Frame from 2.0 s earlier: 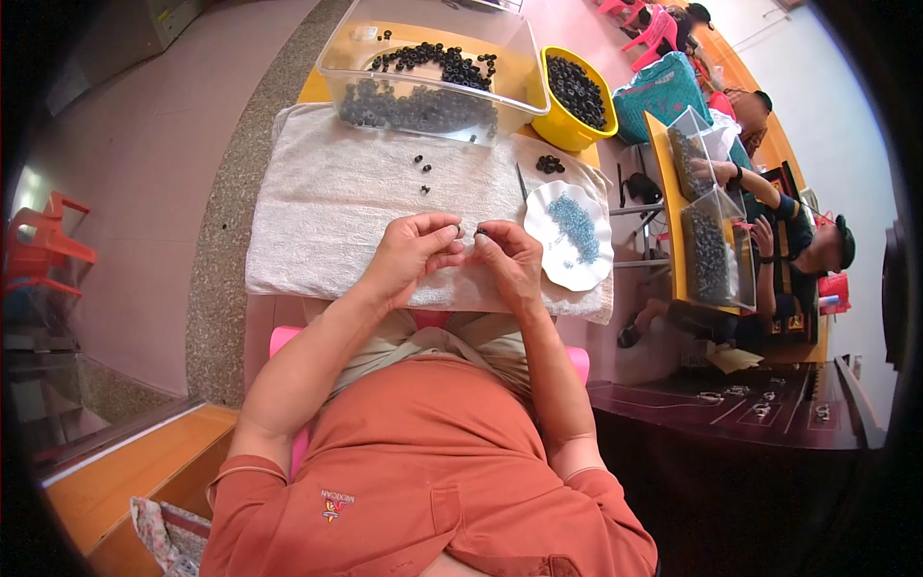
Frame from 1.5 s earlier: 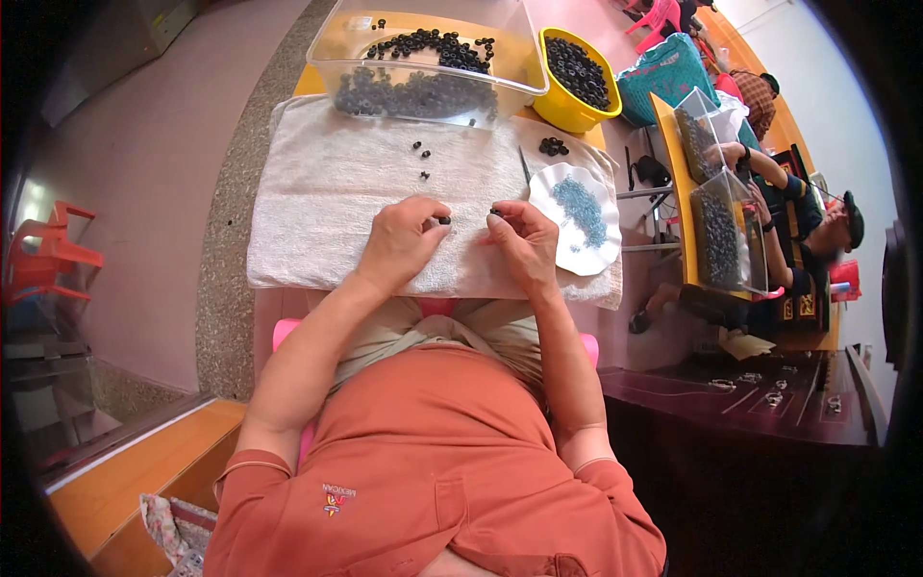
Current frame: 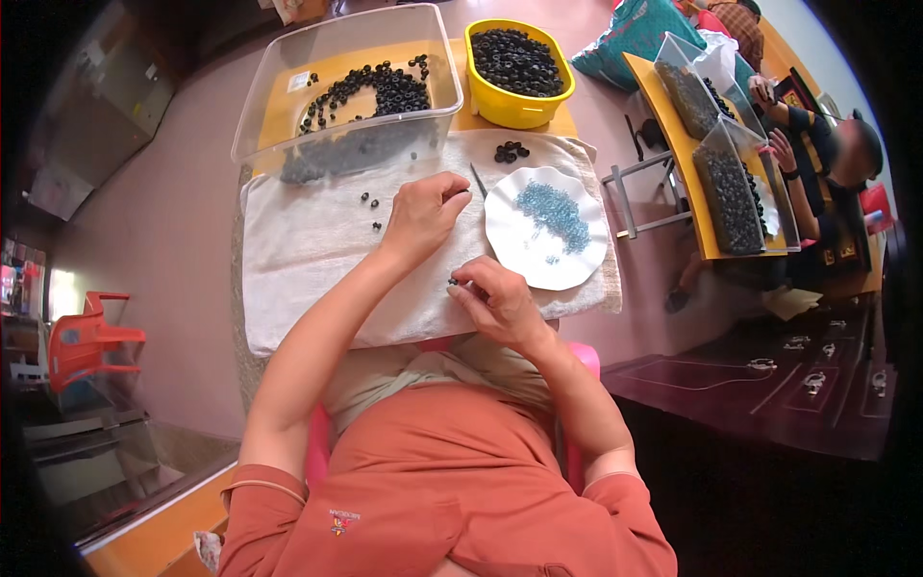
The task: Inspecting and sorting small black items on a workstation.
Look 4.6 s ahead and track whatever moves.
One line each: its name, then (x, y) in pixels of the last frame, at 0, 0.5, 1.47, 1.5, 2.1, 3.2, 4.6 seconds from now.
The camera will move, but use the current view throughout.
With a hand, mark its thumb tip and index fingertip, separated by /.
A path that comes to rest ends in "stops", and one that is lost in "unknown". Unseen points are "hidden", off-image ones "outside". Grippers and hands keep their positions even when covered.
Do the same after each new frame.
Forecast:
small black plastic insert: (453, 281) (467, 271) (473, 269) (474, 269) (455, 280) (446, 268) (439, 293)
left hand: (464, 196)/(461, 186) (477, 186)/(475, 178) (429, 199)/(430, 185) (415, 212)/(416, 198) (412, 284)/(409, 275) (396, 291)/(395, 280) (385, 258)/(383, 252)
right hand: (459, 291)/(461, 278) (471, 280)/(473, 268) (472, 282)/(475, 265) (472, 282)/(475, 265) (459, 290)/(459, 277) (451, 275)/(452, 264) (443, 303)/(440, 293)

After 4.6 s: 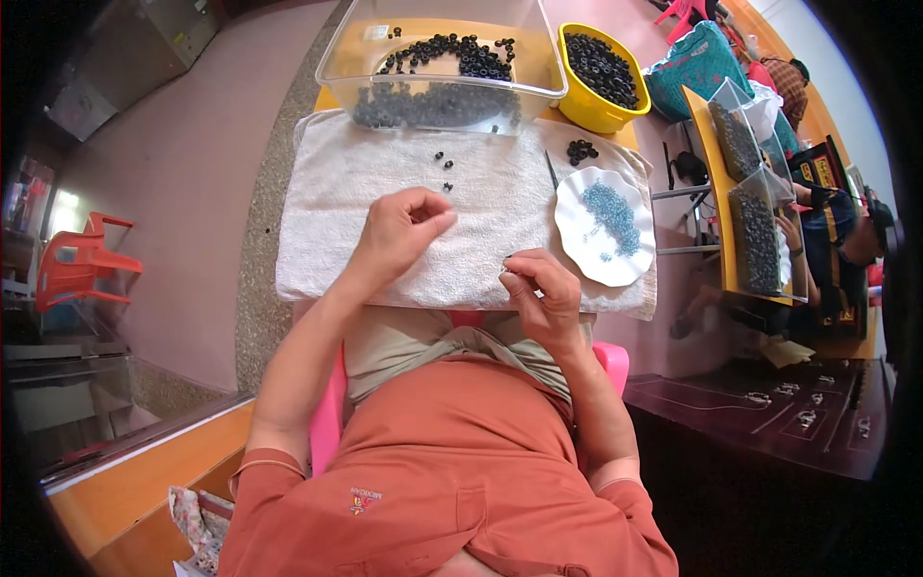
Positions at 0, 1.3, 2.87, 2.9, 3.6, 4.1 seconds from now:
left hand: (451, 221)/(449, 215) (435, 85)/(441, 53) (454, 93)/(440, 87) (455, 82)/(441, 78) (443, 191)/(431, 194) (452, 201)/(452, 173)

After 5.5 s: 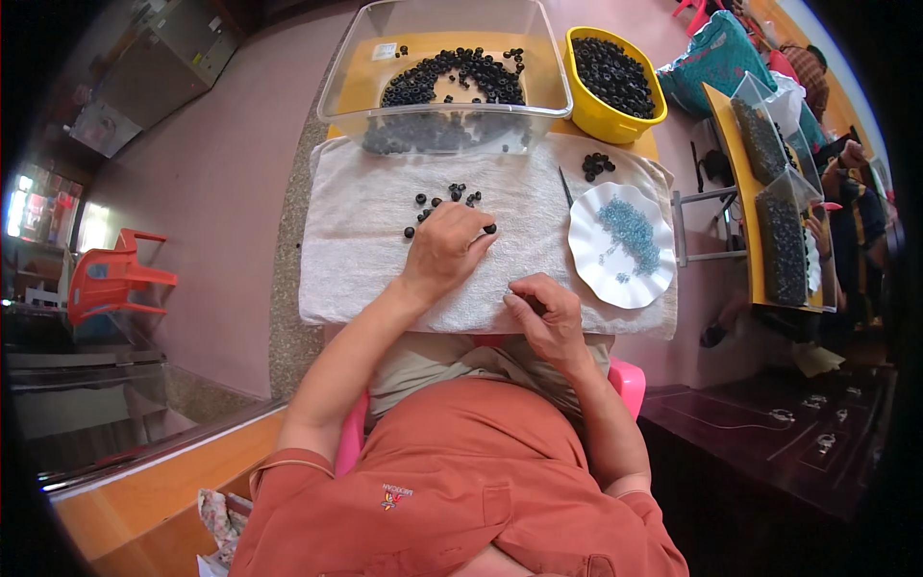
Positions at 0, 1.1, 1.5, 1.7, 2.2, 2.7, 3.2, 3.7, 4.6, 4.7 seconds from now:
black plastic cap: (489, 228) (478, 212) (479, 210) (480, 214) (493, 241) (497, 244) (499, 243) (499, 242) hidden hidden
left hand: (491, 237)/(489, 223) (482, 223)/(480, 203) (481, 224)/(478, 207) (482, 223)/(478, 210) (494, 250)/(491, 233) (496, 254)/(488, 237) (497, 253)/(489, 240) (494, 247)/(486, 237) (438, 192)/(439, 183) (438, 191)/(439, 182)

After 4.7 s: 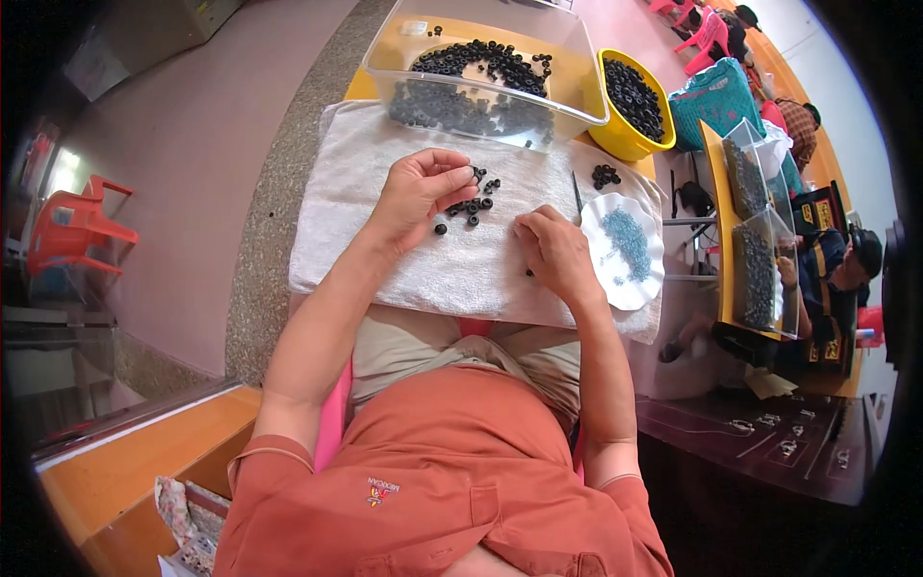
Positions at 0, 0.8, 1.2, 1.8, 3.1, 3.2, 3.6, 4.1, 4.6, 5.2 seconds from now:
black plastic cap: hidden (480, 224) (501, 219) (510, 217) (538, 225) (537, 228) (539, 239) (545, 251) (547, 255) (535, 252)
left hand: (467, 170)/(467, 162) (466, 168)/(466, 160) (481, 181)/(481, 174) (502, 209)/(504, 201) (495, 226)/(494, 212) (497, 225)/(499, 211) (533, 248)/(540, 234) (546, 262)/(551, 250) (546, 266)/(547, 253) (526, 256)/(527, 248)
right hand: (527, 236)/(522, 227) (482, 234)/(488, 221) (505, 230)/(512, 215) (511, 230)/(518, 216) (546, 227)/(535, 222) (547, 229)/(534, 228) (548, 235)/(527, 246) (567, 241)/(540, 253) (561, 251)/(547, 251) (533, 270)/(538, 250)

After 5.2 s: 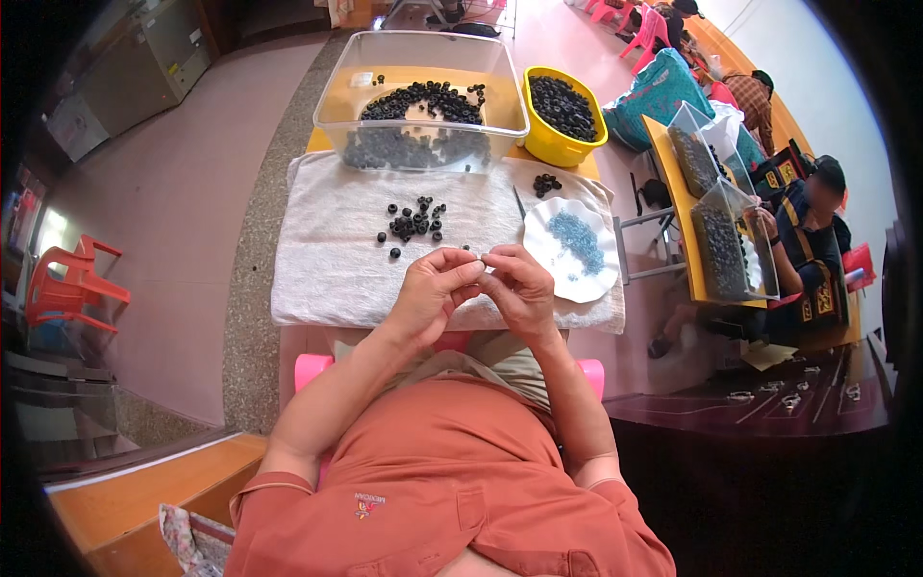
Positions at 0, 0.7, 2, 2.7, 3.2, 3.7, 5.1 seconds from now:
black plastic cap: (482, 261) (479, 272) (464, 260) (477, 267) (490, 281) (488, 279) (443, 238)
left hand: (473, 266)/(473, 259) (468, 271)/(467, 264) (458, 262)/(454, 256) (468, 268)/(467, 261) (479, 279)/(482, 274) (480, 280)/(483, 276) (432, 236)/(432, 232)
right hand: (484, 278)/(485, 260) (478, 282)/(477, 261) (562, 263)/(558, 262) (525, 270)/(527, 260) (498, 283)/(498, 274) (493, 292)/(492, 281) (483, 250)/(482, 243)

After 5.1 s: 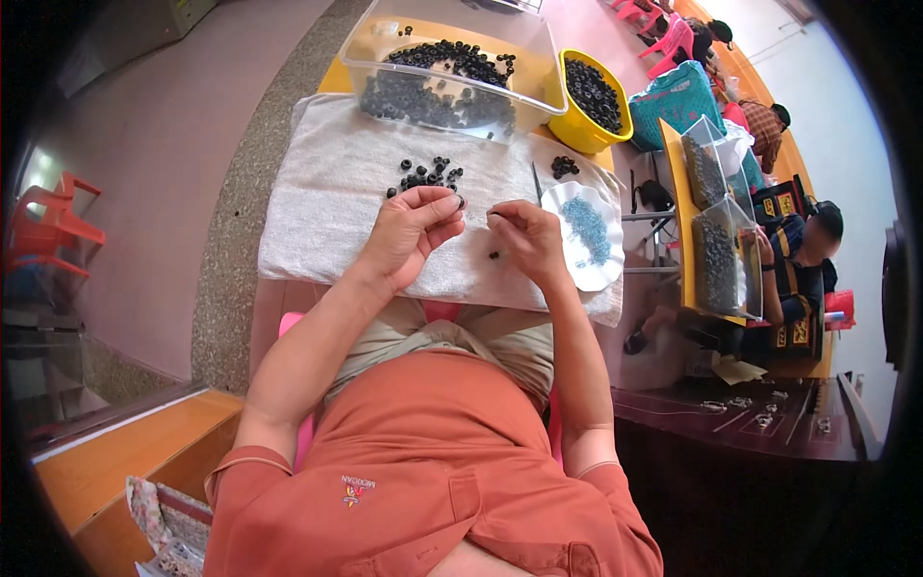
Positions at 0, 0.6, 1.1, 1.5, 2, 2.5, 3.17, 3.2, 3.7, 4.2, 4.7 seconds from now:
black plastic cap: (461, 203) (462, 205) (463, 207) (465, 210) (468, 214) (472, 218) (474, 222) (476, 223) (481, 229) stops
small black plastic insert: (489, 212) (497, 211) (504, 210) (510, 210) (508, 213) (511, 216) (506, 222) (506, 221) (496, 228) stops
right hand: (495, 222)/(494, 214) (505, 214)/(499, 202) (504, 218)/(502, 201) (513, 217)/(508, 203) (514, 218)/(508, 209) (517, 216)/(510, 213) (517, 221)/(510, 216) (517, 222)/(510, 216) (504, 226)/(497, 222) (499, 231)/(490, 230) (497, 230)/(489, 226)

